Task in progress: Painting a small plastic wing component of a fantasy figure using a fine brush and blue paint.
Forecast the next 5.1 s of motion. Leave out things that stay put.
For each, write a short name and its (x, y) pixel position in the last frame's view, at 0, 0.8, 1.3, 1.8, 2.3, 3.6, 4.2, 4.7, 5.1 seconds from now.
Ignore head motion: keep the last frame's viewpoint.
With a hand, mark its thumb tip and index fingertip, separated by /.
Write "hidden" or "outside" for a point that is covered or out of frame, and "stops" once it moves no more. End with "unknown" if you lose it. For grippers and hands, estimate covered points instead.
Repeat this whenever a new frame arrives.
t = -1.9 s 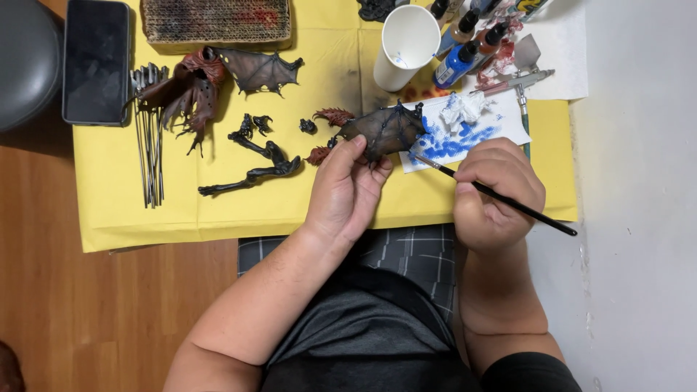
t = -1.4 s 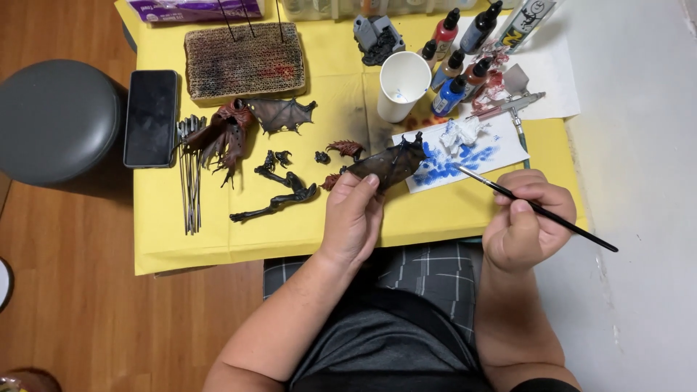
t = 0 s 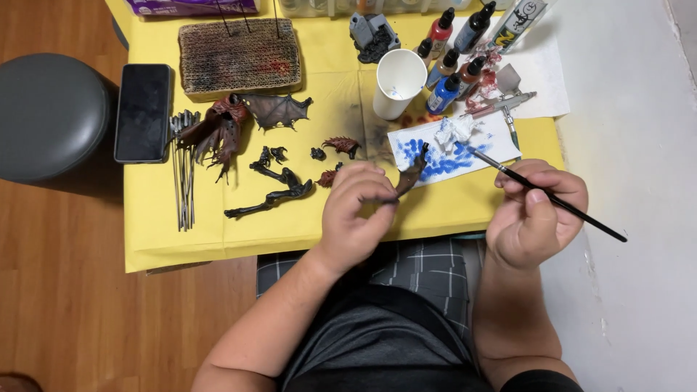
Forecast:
black-handled fine paintbrush: (542, 193) (513, 208) (460, 195) (457, 199) (461, 201) (471, 206) (479, 215) (477, 220) (484, 218)
dark bat-like plastic wing: (409, 176) (399, 177) (392, 181) stops
right hand: (534, 194)/(533, 183) (488, 192)/(482, 192) (438, 179)/(436, 181) (434, 181)/(432, 184) (438, 185)/(437, 189) (442, 190)/(440, 196) (448, 196)/(446, 204) (446, 202)/(444, 210) (451, 198)/(449, 206)

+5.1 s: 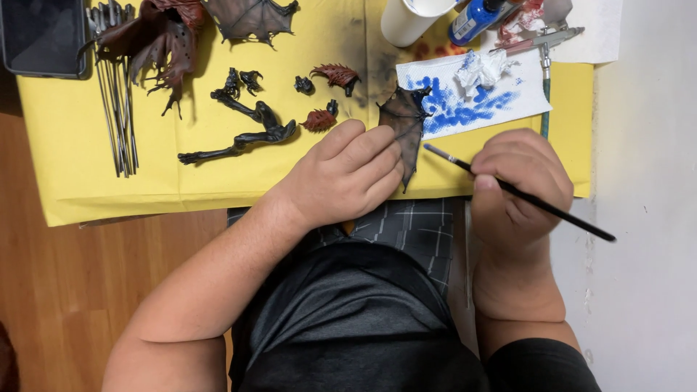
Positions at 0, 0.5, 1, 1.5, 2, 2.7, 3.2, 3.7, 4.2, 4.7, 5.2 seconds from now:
black-handled fine paintbrush: (519, 193) (513, 198) (514, 208) (534, 229) (515, 235) (499, 247) (531, 188) (528, 178) (536, 158) (506, 146) (504, 151)
dark bat-like plastic wing: (403, 128) (401, 128) (402, 125) (397, 127) (392, 121) (391, 118) (402, 119) (416, 126) (414, 134) stops
left hand: (405, 160)/(398, 160) (402, 158)/(397, 158) (406, 156)/(399, 156) (398, 162)/(383, 175) (394, 158)/(388, 164) (393, 154)/(388, 163) (399, 156)/(397, 156) (404, 157)/(401, 160) (402, 154)/(394, 164) stops
right hand: (483, 164)/(474, 172) (472, 174)/(465, 178) (472, 188)/(466, 189) (501, 202)/(493, 204) (492, 218)/(479, 211) (477, 234)/(465, 230) (517, 175)/(505, 175) (496, 157)/(488, 163) (506, 131)/(498, 135) (478, 118)/(473, 124) (475, 126)/(467, 130)

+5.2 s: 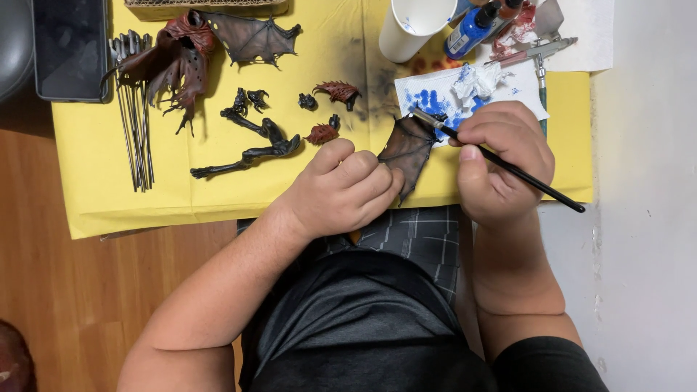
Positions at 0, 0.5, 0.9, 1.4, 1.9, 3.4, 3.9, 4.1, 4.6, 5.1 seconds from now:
black-handled fine paintbrush: (497, 160) (476, 162) (506, 166) (477, 170) (475, 171) (494, 190) (463, 169) (477, 177) (471, 176) (498, 185)
right hand: (468, 137)/(461, 141) (447, 142)/(442, 145) (474, 144)/(473, 147) (453, 146)/(449, 152) (454, 149)/(450, 151) (468, 165)/(464, 173) (439, 152)/(436, 154) (448, 156)/(446, 161) (446, 155)/(443, 161) (473, 161)/(466, 166)

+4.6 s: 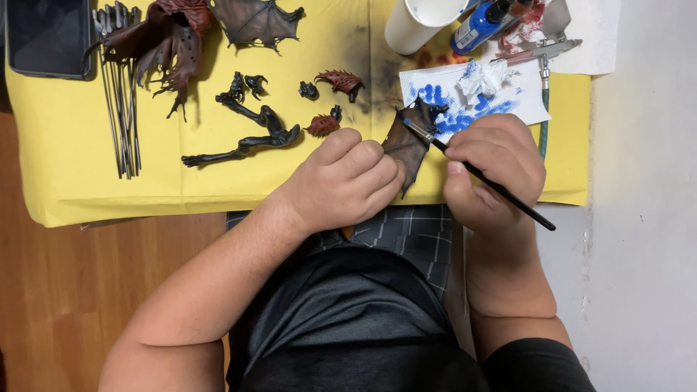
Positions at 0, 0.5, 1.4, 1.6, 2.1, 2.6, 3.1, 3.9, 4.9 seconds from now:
black-handled fine paintbrush: (479, 175) (505, 186) (539, 197) (505, 197) (488, 202) (505, 197) (489, 193) (501, 186) (502, 189)
dark bat-like plastic wing: (411, 140) (411, 141) (420, 142) (424, 142) (427, 144) (424, 143) (422, 140) (420, 141) (415, 139)
left hand: (401, 167)/(390, 173) (399, 161)/(388, 173) (402, 163)/(398, 174) (402, 167)/(403, 175) (396, 164)/(403, 177) (397, 163)/(402, 175) (396, 160)/(402, 173) (399, 157)/(399, 172) (398, 158)/(395, 168)
right hand: (455, 153)/(449, 159) (480, 160)/(473, 165) (503, 172)/(499, 176) (469, 175)/(465, 180) (454, 179)/(444, 182) (467, 179)/(460, 179) (452, 175)/(447, 178) (462, 163)/(458, 169) (467, 162)/(463, 170)

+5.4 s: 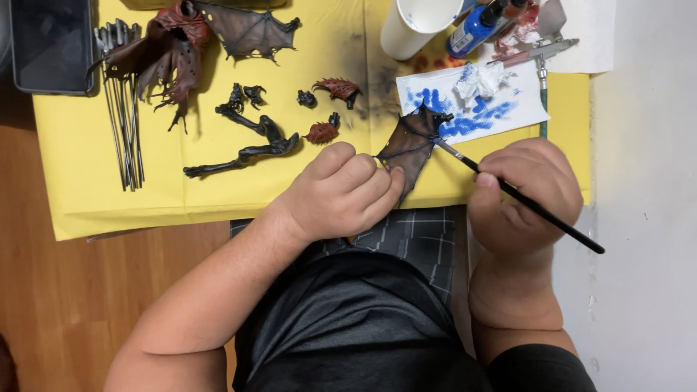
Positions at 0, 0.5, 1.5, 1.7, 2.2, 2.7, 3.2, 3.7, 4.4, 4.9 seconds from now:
black-handled fine paintbrush: (518, 196) (566, 189) (538, 163) (540, 161) (552, 165) (559, 169) (541, 184) (541, 225) (539, 192) (540, 177)
dark bat-like plastic wing: (412, 145) (406, 127) (408, 133) (408, 133) (403, 136) (409, 136) (405, 143) (390, 138) (399, 152) (314, 220)
left hand: (397, 166)/(392, 175) (403, 149)/(395, 163) (360, 150)/(367, 140) (363, 152)/(362, 148) (366, 145)/(361, 156) (371, 148)/(372, 157) (374, 153)/(364, 175) (364, 148)/(350, 172) (368, 155)/(358, 179) (337, 201)/(354, 216)
right hand: (492, 164)/(482, 174) (536, 167)/(533, 168) (529, 155)/(516, 147) (533, 156)/(516, 143) (549, 164)/(526, 151) (561, 174)/(536, 153) (527, 176)/(524, 163) (526, 214)/(523, 207) (531, 180)/(524, 174) (533, 169)/(528, 161)

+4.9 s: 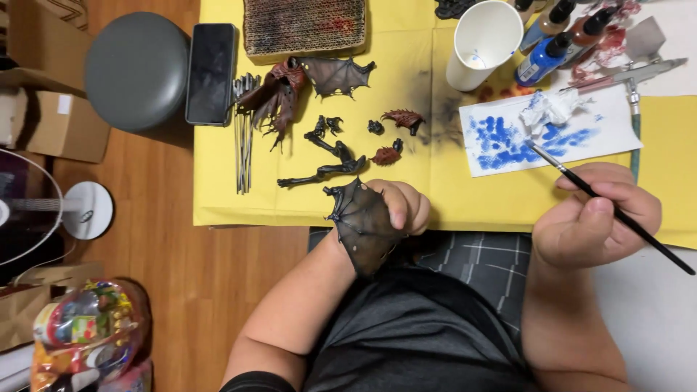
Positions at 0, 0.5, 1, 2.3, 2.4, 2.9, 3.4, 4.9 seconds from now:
black-handled fine paintbrush: (611, 207) (603, 204) (608, 208) (601, 203) (601, 204) (603, 202) (597, 191) (630, 70)
dark bat-like plastic wing: (364, 225) (358, 226) (367, 101) (394, 56) stops
dark bat-like plastic wing: (339, 75) (339, 75) (339, 75) (339, 75) (339, 75) (339, 75) (346, 84) (458, 186)
red tattered cloak figure torso: (274, 96) (274, 96) (274, 96) (285, 108) (286, 108) (279, 111) hidden (272, 95)
left hand: (385, 212)/(399, 226) (383, 211)/(393, 237) (340, 105)/(333, 125) (290, 34)/(299, 33) (292, 39)/(293, 42) (294, 48)/(296, 61) (287, 75)/(282, 87) (427, 176)/(419, 184)
right hand: (600, 198)/(598, 190) (599, 200)/(601, 192) (595, 199)/(596, 189) (588, 194)/(587, 185) (586, 195)/(585, 185) (588, 193)/(589, 184) (591, 191)/(587, 178) (629, 64)/(613, 53)

